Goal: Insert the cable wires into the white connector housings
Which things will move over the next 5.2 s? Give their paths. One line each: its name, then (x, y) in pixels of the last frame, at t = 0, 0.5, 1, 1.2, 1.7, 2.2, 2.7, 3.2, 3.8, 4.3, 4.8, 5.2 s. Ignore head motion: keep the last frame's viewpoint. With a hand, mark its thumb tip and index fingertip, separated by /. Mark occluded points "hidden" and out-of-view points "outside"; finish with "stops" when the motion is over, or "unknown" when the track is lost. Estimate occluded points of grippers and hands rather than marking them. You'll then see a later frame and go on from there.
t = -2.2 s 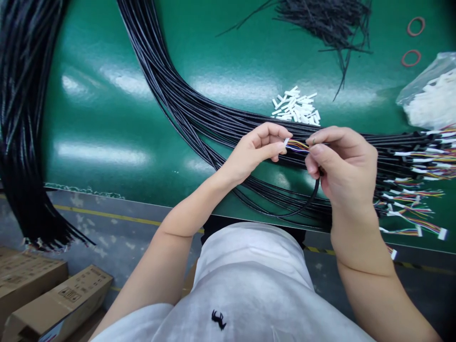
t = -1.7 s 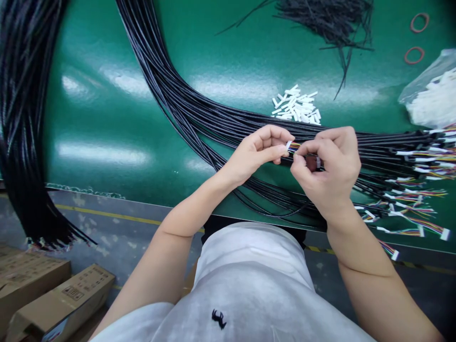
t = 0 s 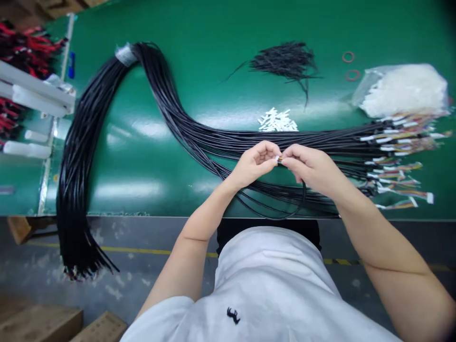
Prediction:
black cable with colored wires: (304, 193) (331, 210) hidden hidden hidden hidden hidden hidden hidden hidden hidden hidden
bunch of black cables with connectors: (267, 192) (276, 193) (274, 202) (273, 203) (270, 205) (261, 202) stops
black cable with colored wires: hidden hidden hidden hidden hidden hidden (296, 175) (321, 167) (279, 176) (273, 176) (275, 171) (276, 175)
left hand: (284, 166)/(276, 155) (287, 217)/(305, 189) (293, 215)/(298, 204) (293, 217)/(299, 205) (294, 223)/(297, 209) (242, 163)/(244, 165) (260, 177)/(262, 171) (257, 172)/(261, 172) (248, 209)/(254, 203) (273, 138)/(261, 149) (273, 142)/(266, 153) (273, 144)/(264, 153)
right hand: (280, 161)/(283, 166) (385, 198)/(408, 188) unknown

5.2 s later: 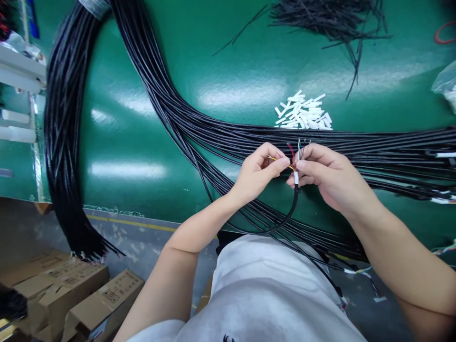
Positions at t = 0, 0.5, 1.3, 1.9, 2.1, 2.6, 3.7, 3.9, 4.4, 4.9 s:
black cable with colored wires: (295, 200) (299, 203) (299, 202) (306, 202) (307, 204) (314, 203) (308, 210) (306, 211) (307, 201) (311, 197)
white connector housing: hidden hidden hidden hidden hidden (275, 108) (288, 168) (289, 170) (280, 160) (281, 161)
left hand: (299, 158)/(282, 162) (284, 163)/(293, 170) (295, 150)/(269, 164) (306, 167)/(277, 173) (301, 169)/(276, 173) (269, 110)/(276, 111) (301, 180)/(288, 166) (303, 182)/(290, 167) (295, 162)/(283, 157) (292, 154)/(279, 158)
right hand: (287, 164)/(300, 166) (285, 168)/(296, 171) (283, 181)/(295, 169) (286, 175)/(303, 172) (289, 171)/(289, 175) (305, 153)/(304, 154) (300, 168)/(297, 174) (300, 167)/(297, 174) (294, 161)/(297, 157) (314, 140)/(312, 147)

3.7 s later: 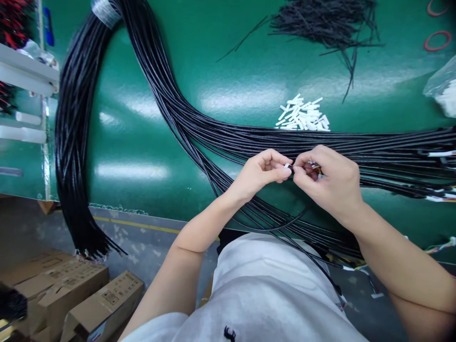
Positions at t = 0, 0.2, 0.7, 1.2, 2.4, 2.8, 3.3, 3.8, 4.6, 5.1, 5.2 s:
black cable with colored wires: (306, 207) (305, 208) (305, 198) (308, 194) (313, 201) (310, 208) (310, 209) (312, 200) stops
white connector housing: (287, 167) (288, 169) (279, 159) (280, 160) (289, 166) (288, 165) (290, 168) (280, 161) stops
left hand: (299, 178)/(287, 165) (300, 180)/(289, 167) (293, 160)/(282, 157) (290, 153)/(279, 158) (297, 164)/(294, 160) (296, 165)/(292, 159) (301, 171)/(291, 165) (287, 159)/(286, 157) (285, 160)/(284, 157) (289, 159)/(286, 158) (291, 157)/(286, 159)
right hand: (298, 167)/(295, 173) (298, 166)/(296, 173) (293, 160)/(296, 157) (310, 140)/(309, 147) (303, 159)/(305, 165) (300, 164)/(299, 169) (299, 164)/(297, 171) (306, 145)/(311, 154) (314, 144)/(317, 148) (303, 154)/(317, 154) (306, 150)/(318, 153)

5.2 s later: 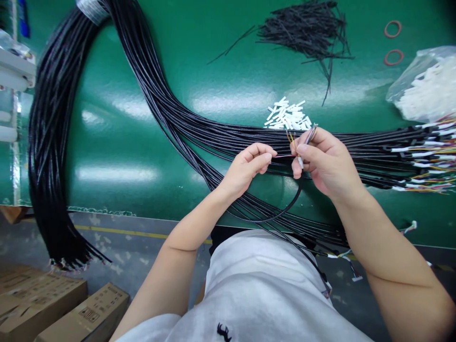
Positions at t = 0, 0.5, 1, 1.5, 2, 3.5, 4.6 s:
black cable with colored wires: (299, 191) (300, 189) (298, 191) (297, 191) (298, 191) (296, 200) (301, 194)
right hand: (290, 145)/(302, 148) (295, 144)/(308, 139) (287, 157)/(297, 151) (294, 145)/(299, 148) (293, 144)/(300, 146) (287, 163)/(286, 165) (285, 158)/(286, 155)

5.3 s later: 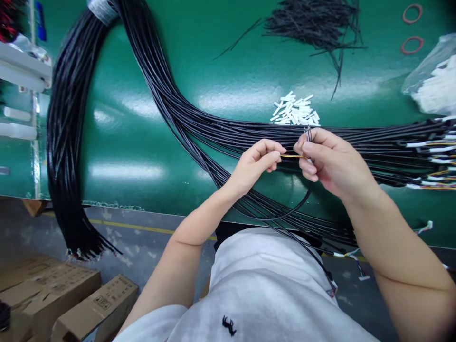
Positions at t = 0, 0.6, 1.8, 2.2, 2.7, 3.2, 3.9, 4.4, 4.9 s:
black cable with colored wires: (309, 191) (308, 189) (306, 189) (307, 195) (303, 199) (302, 198) (303, 198) (307, 193) (307, 193)
white connector housing: (279, 155) (277, 154) (274, 152) (279, 153) (283, 159) (282, 157) (285, 162) (276, 153) (278, 153)
left hand: (284, 150)/(282, 153) (283, 149)/(281, 151) (282, 147)/(277, 150) (286, 150)/(282, 147) (294, 159)/(279, 161) (289, 158)/(282, 153) (294, 163)/(279, 158) (282, 151)/(282, 150) (285, 151)/(282, 150)
right hand: (291, 147)/(301, 147) (294, 143)/(302, 145) (298, 137)/(303, 142) (290, 155)/(295, 154) (288, 162)/(291, 162) (295, 156)/(291, 158) (290, 160)/(290, 162) (293, 144)/(301, 149) (284, 154)/(293, 153)

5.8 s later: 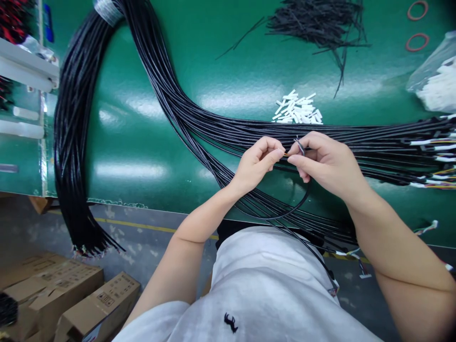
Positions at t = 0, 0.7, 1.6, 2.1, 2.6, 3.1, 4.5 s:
left hand: (293, 147)/(281, 153) (290, 149)/(287, 149) (293, 152)/(287, 148) (296, 157)/(284, 153) (286, 142)/(281, 149) (290, 153)/(291, 144) (293, 153)/(288, 149)
right hand: (285, 160)/(294, 158) (288, 156)/(291, 156) (297, 157)/(293, 160) (290, 160)/(291, 164) (297, 140)/(305, 145) (287, 159)/(293, 163) (296, 159)/(296, 161)

